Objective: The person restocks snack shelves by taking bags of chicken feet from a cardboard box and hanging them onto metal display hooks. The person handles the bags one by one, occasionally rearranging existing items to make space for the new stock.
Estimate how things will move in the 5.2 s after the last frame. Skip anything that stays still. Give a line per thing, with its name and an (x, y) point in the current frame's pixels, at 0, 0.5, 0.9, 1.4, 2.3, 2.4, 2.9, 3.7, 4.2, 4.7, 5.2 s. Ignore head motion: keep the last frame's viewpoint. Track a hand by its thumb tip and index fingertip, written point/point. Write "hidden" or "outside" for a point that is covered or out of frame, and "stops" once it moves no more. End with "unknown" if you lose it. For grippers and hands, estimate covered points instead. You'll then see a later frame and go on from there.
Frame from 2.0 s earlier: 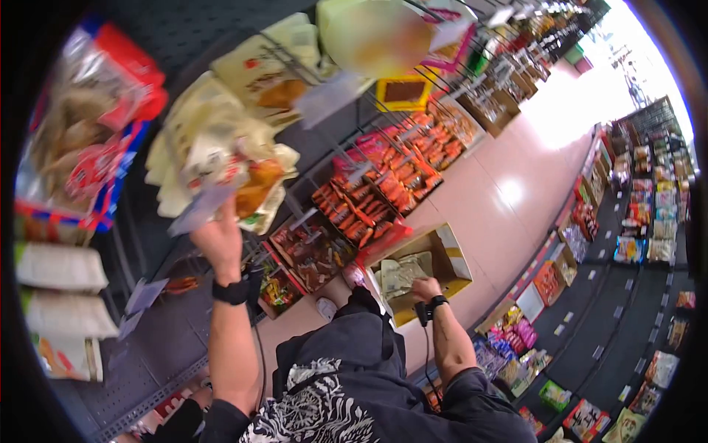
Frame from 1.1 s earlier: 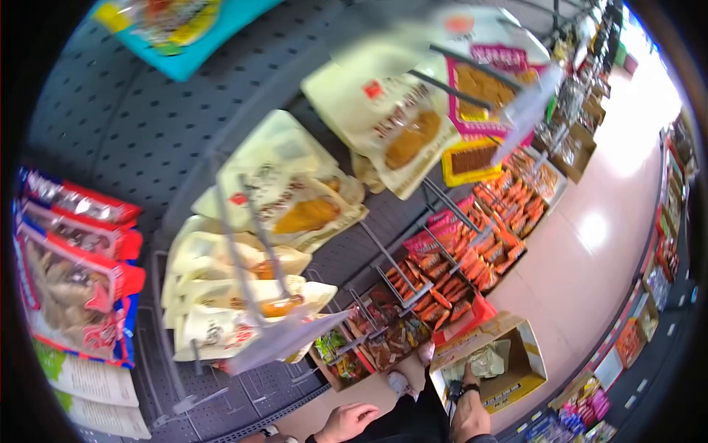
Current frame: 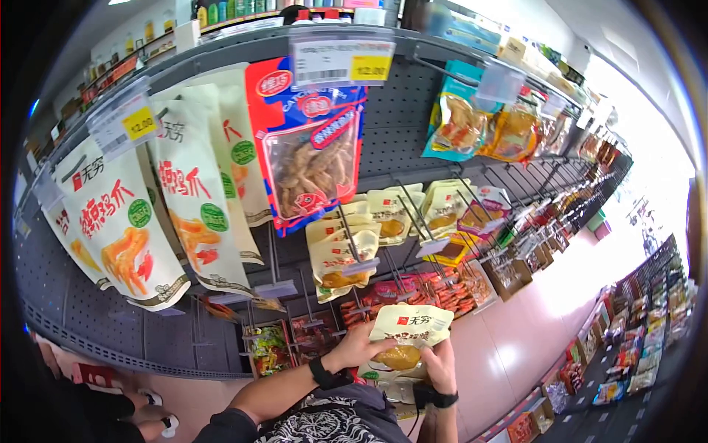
cream chicken snack pouch: (407, 341) (404, 335) (421, 330) (456, 348) outside outside (523, 425) (522, 333) (495, 319) (435, 297) (413, 271)
cream chicken snack pouch: hidden hidden (379, 322) (400, 382) (399, 389) stops
left hand: (394, 346)/(396, 326) (395, 339)/(396, 322) (382, 326)/(379, 314) (405, 377)/(402, 372) outside/(414, 441) outside (513, 429)/(516, 421) (530, 323)/(526, 318) (499, 318)/(495, 314) (439, 281)/(430, 279) (401, 250)/(394, 244)
right hand: (421, 346)/(429, 323) (416, 326)/(419, 315) (440, 315)/(440, 308) (473, 339)/(470, 334) outside outside (537, 426)/(534, 420) (534, 335)/(529, 331) (512, 305)/(505, 303) (458, 282)/(450, 276) (438, 252)/(429, 242)

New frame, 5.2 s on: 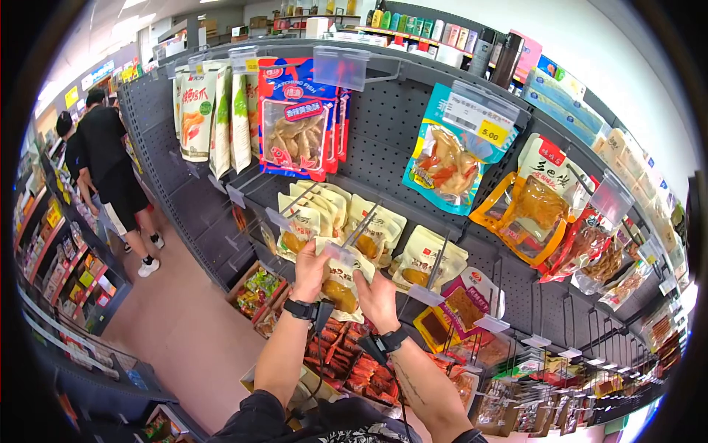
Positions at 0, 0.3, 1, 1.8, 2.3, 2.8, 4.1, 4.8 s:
cream chicken snack pouch: (343, 284) (344, 275) (368, 244) (369, 238) stops
cream chicken snack pouch: (297, 398) (297, 398) (297, 398) (297, 398) (287, 382) (290, 389) (339, 288) (352, 275)
left hand: (332, 248)/(333, 240) (332, 244)/(332, 240) (354, 246)/(341, 229) (296, 393)/(295, 391) (295, 388)/(292, 378) (297, 381)/(296, 370) (332, 261)/(334, 258) (343, 253)/(333, 242)
right hand: (356, 273)/(363, 265) (360, 269)/(367, 265) (393, 358)/(388, 339) (413, 418)/(413, 411) (411, 423)/(408, 415) (418, 415)/(415, 411) (360, 277)/(365, 274) (364, 266)/(366, 266)

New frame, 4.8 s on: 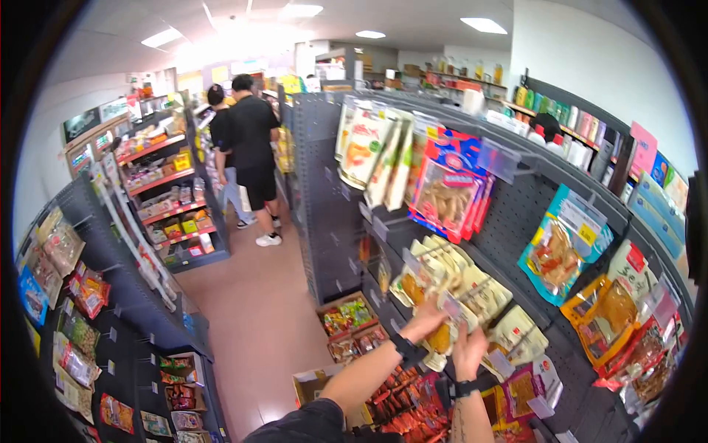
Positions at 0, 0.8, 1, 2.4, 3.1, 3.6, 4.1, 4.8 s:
cream chicken snack pouch: (447, 330) (437, 330) (436, 329) (471, 303) stops
cream chicken snack pouch with red lettering: hidden hidden hidden (330, 407) (325, 395) (406, 415) (440, 341) (444, 331)
left hand: (449, 308)/(443, 297) (448, 306)/(448, 297) (449, 306)/(447, 297) (341, 416)/(322, 408) (327, 404)/(324, 400) (400, 410)/(404, 402) (442, 314)/(444, 310) (451, 310)/(445, 297)
right hand: (463, 322)/(464, 323) (463, 323)/(466, 330) (460, 332)/(468, 327) outside outside (418, 433)/(426, 424) (445, 362)/(455, 363) (443, 378)/(465, 359)

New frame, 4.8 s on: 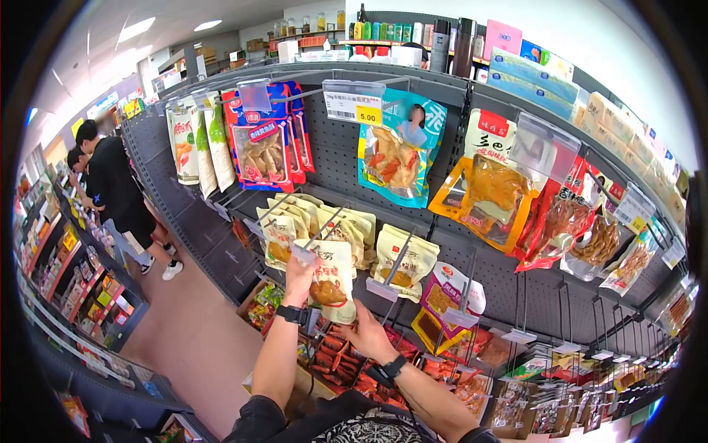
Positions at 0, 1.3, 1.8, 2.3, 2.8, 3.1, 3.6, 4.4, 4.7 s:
cream chicken snack pouch with red lettering: (327, 279) (339, 253) stops
cream chicken snack pouch with dark lettering: (400, 264) (400, 264) (400, 264) (400, 264) (400, 264) (400, 264) (392, 296) (312, 367) (285, 395)
left hand: (317, 258)/(309, 248) outside/(310, 439) unknown
right hand: (344, 327)/(356, 298) outside outside outside (371, 382)/(383, 370) (401, 287)/(429, 278) (399, 310)/(410, 301) (402, 419)/(408, 406) outside

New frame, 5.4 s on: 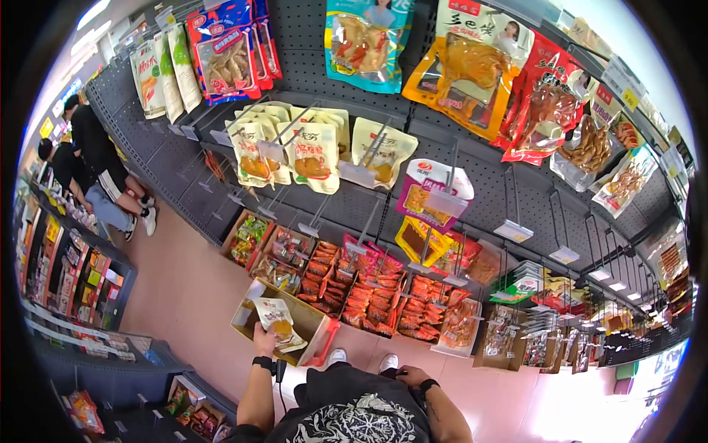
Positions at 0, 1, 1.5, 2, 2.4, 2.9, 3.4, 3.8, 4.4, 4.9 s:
cream chicken snack pouch with dark lettering: (379, 156) (379, 156) (379, 156) (370, 190) (349, 225) (263, 301) hidden hidden hidden hidden
cream chicken snack pouch with dark lettering: hidden hidden hidden (381, 151) (381, 151) (381, 151) (381, 151) (381, 157) (379, 181) (364, 204)
left hand: (272, 325)/(270, 322) (275, 329)/(274, 329) (360, 175)/(342, 156) (345, 184)/(346, 182) (331, 213)/(334, 206) (259, 301)/(257, 299) (324, 271)/(324, 264) (369, 162)/(357, 152) (364, 184)/(364, 187) (348, 204)/(351, 199)
right hand: (394, 378)/(396, 373) (418, 357)/(418, 354) (383, 274)/(385, 262) (389, 248)/(402, 232) (360, 269)/(367, 257) (371, 318)/(371, 305) (371, 300)/(374, 286) (396, 267)/(395, 251) unknown

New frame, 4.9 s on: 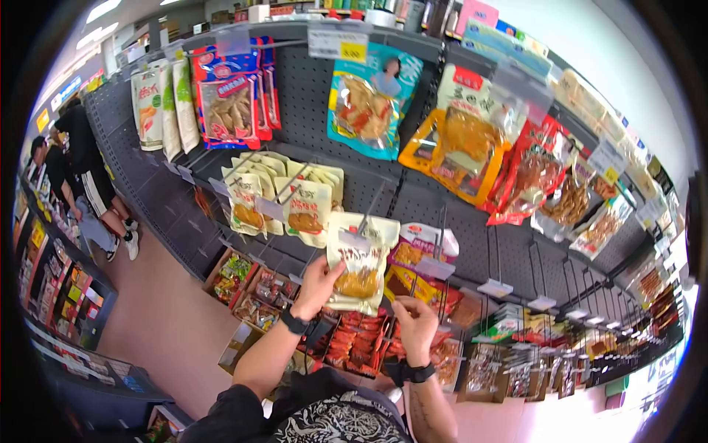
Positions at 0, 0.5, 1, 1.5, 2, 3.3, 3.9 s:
cream chicken snack pouch with dark lettering: (358, 264) (328, 281) (263, 355) (269, 358) (296, 327) (265, 354) (271, 366)
left hand: (343, 264)/(345, 258) (305, 285)/(301, 289) (254, 362)/(253, 360) (274, 376)/(272, 371) (292, 343)/(300, 327) (269, 363)/(262, 352) (274, 381)/(275, 380)
right hand: (397, 305)/(399, 300) (333, 324)/(333, 312) (333, 366)/(332, 355) (337, 369)/(337, 358) (315, 335)/(321, 309) (273, 368)/(271, 360) (298, 361)/(286, 343)

